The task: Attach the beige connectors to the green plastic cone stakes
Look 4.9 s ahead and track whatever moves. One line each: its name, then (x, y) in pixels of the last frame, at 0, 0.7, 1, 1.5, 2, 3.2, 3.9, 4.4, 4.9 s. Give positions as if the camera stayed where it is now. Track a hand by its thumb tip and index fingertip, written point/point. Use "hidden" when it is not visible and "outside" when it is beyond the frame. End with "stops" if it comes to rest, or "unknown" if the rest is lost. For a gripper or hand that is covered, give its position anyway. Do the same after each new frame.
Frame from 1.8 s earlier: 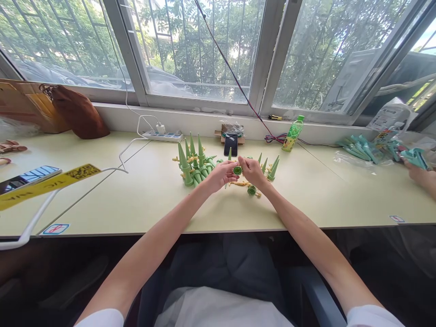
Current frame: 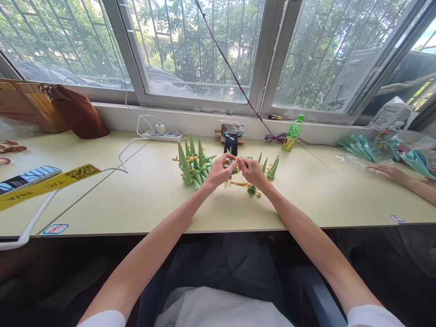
left hand: (240, 163)/(237, 162) (240, 163)/(239, 165) (239, 164)/(239, 165) (240, 166)/(239, 167) (241, 169)/(239, 168) (240, 170)/(239, 170) stops

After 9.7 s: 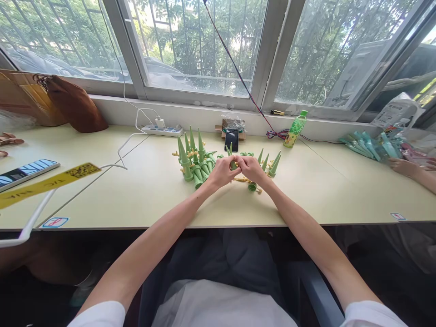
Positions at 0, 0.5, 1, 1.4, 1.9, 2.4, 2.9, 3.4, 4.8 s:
green cone stake with beige connector: (234, 164) (234, 165) (234, 165) (234, 164) (234, 164) (235, 165) (235, 165) (235, 165) (234, 155)

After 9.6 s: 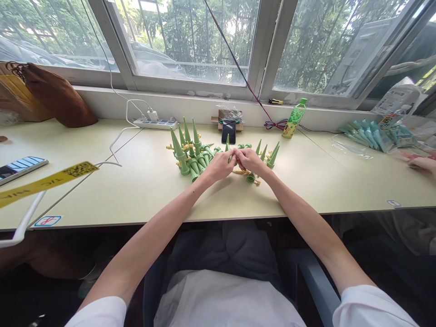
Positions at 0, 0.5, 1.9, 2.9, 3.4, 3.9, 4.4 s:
left hand: (236, 156)/(238, 161) (236, 156)/(238, 161) (235, 157)/(238, 161) (238, 154)/(239, 150) (240, 156)/(240, 152) stops

